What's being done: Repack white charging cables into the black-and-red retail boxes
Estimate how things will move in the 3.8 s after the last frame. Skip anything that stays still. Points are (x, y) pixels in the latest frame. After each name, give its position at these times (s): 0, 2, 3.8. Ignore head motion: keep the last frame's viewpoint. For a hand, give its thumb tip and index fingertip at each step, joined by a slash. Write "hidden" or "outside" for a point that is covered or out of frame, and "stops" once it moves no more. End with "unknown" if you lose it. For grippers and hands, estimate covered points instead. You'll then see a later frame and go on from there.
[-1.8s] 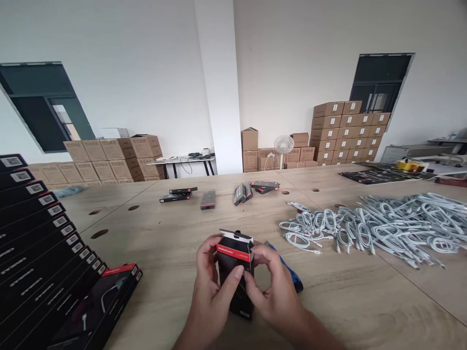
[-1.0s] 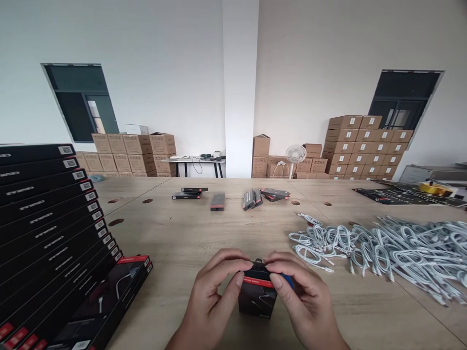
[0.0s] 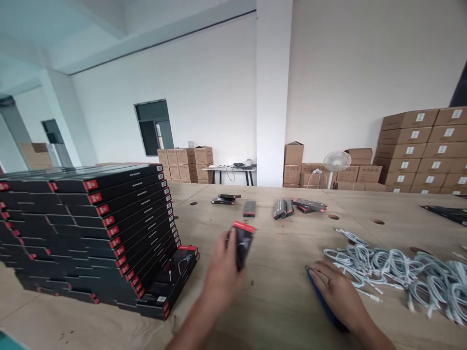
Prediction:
black-and-red retail box: (240, 245) (178, 256) (178, 256)
black-and-red retail box: (249, 208) (249, 211) (256, 256)
blue utility knife: (324, 297) (321, 292) (279, 281)
left hand: (238, 266)/(233, 231) (244, 196)/(230, 188) (245, 238)/(264, 247)
right hand: (310, 270)/(307, 265) (319, 269)/(312, 267) (283, 287)/(276, 273)

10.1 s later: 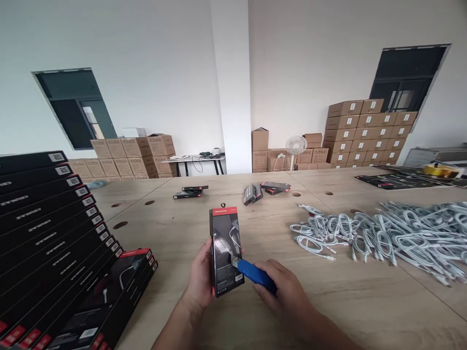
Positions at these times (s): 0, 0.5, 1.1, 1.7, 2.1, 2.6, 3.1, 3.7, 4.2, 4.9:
black-and-red retail box: (227, 250) (228, 252) (233, 255) (241, 273) (244, 264) (225, 244) (232, 249) (227, 249) (259, 276) (259, 278)
blue utility knife: (255, 273) (253, 278) (255, 269) (260, 268) (259, 268) (257, 271) (262, 262) (264, 270) (281, 246) (294, 277)
left hand: (217, 236)/(235, 237) (216, 236)/(238, 241) (223, 237)/(244, 246) (234, 244)/(253, 267) (229, 241)/(251, 265) (227, 244)/(230, 238) (243, 264)/(241, 236) (232, 253)/(232, 236) (255, 286)/(262, 267) (239, 246)/(267, 268)
right hand: (258, 283)/(251, 269) (257, 288)/(249, 272) (258, 277)/(253, 264) (263, 275)/(260, 261) (262, 275)/(259, 262) (259, 279)/(256, 266) (261, 264)/(262, 264) (267, 278)/(264, 277) (277, 247)/(277, 250) (263, 266)/(276, 276)

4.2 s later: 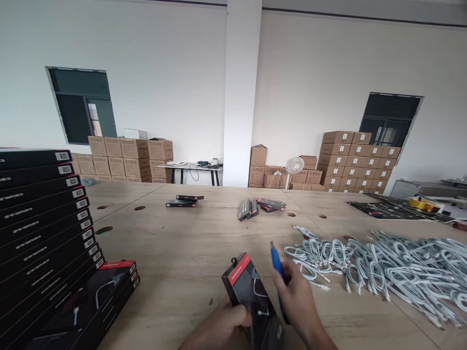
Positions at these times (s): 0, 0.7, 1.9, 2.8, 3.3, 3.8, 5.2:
black-and-red retail box: (253, 303) (252, 306) hidden (231, 297) (204, 265) (216, 290) (215, 295)
blue utility knife: (278, 270) (298, 308) stops
clear plastic wrap: hidden hidden (270, 298) (243, 312) (276, 292) (261, 297) hidden
left hand: (248, 315)/(257, 293) (234, 267)/(261, 294) unknown
right hand: (273, 271)/(273, 274) (257, 292)/(271, 305) (275, 275)/(278, 293) (238, 345)/outside (288, 278)/(281, 282) (295, 266)/(294, 283) unknown

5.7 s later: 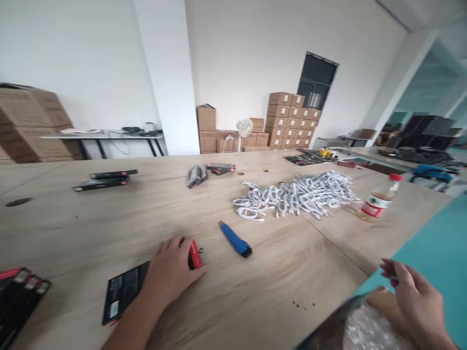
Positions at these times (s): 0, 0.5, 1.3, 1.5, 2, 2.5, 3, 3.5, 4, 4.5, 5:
black-and-red retail box: (150, 282) (136, 266) (160, 271) (158, 269) (154, 264) (143, 265) (134, 278) (129, 286) (126, 289) (129, 284) (136, 262)
coiled white charging cable: hidden hidden hidden hidden hidden hidden (190, 245) (191, 243) (228, 202) (253, 205) hidden
left hand: (199, 261)/(193, 242) (178, 258)/(180, 234) (201, 282)/(202, 246) (197, 276)/(198, 245) (189, 265)/(188, 236) (178, 258)/(182, 230) (173, 267)/(182, 233) (177, 268)/(179, 236) (174, 267)/(178, 237) (174, 265)/(177, 233) (177, 254)/(171, 222)
right hand: (388, 255)/(378, 259) (178, 252)/(167, 240) (194, 261)/(187, 258) (195, 257)/(185, 253) (195, 244)/(192, 241) (193, 237)/(198, 243) (208, 235)/(203, 231) (209, 228)/(207, 230) (240, 201)/(242, 204) (250, 200)/(259, 194) (213, 222)/(203, 217)

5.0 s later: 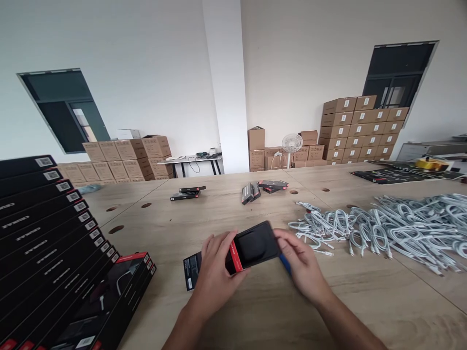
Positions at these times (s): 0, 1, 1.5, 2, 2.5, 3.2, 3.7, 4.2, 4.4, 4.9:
black-and-red retail box: (215, 262) (236, 267) (244, 267) (251, 276) (256, 284) (259, 264) (112, 298) (116, 287) (117, 284) (129, 258)
blue utility knife: (286, 264) (286, 264) (286, 264) (286, 264) (286, 264) (286, 264) (302, 280) (305, 280) (305, 278) (300, 262)
left hand: (243, 265)/(239, 232) (258, 274)/(246, 253) (233, 253)/(232, 243) (237, 264)/(243, 253) (237, 262)/(250, 259) (267, 288)/(248, 234) (131, 281)/(129, 254) unknown
right hand: (278, 241)/(267, 234) (266, 251)/(263, 249) (261, 266)/(259, 243) (271, 262)/(272, 244) (272, 260)/(265, 257) (275, 249)/(271, 240) (283, 248)/(280, 254) (287, 244)/(284, 253) (287, 244)/(283, 251) (283, 239)/(283, 255)

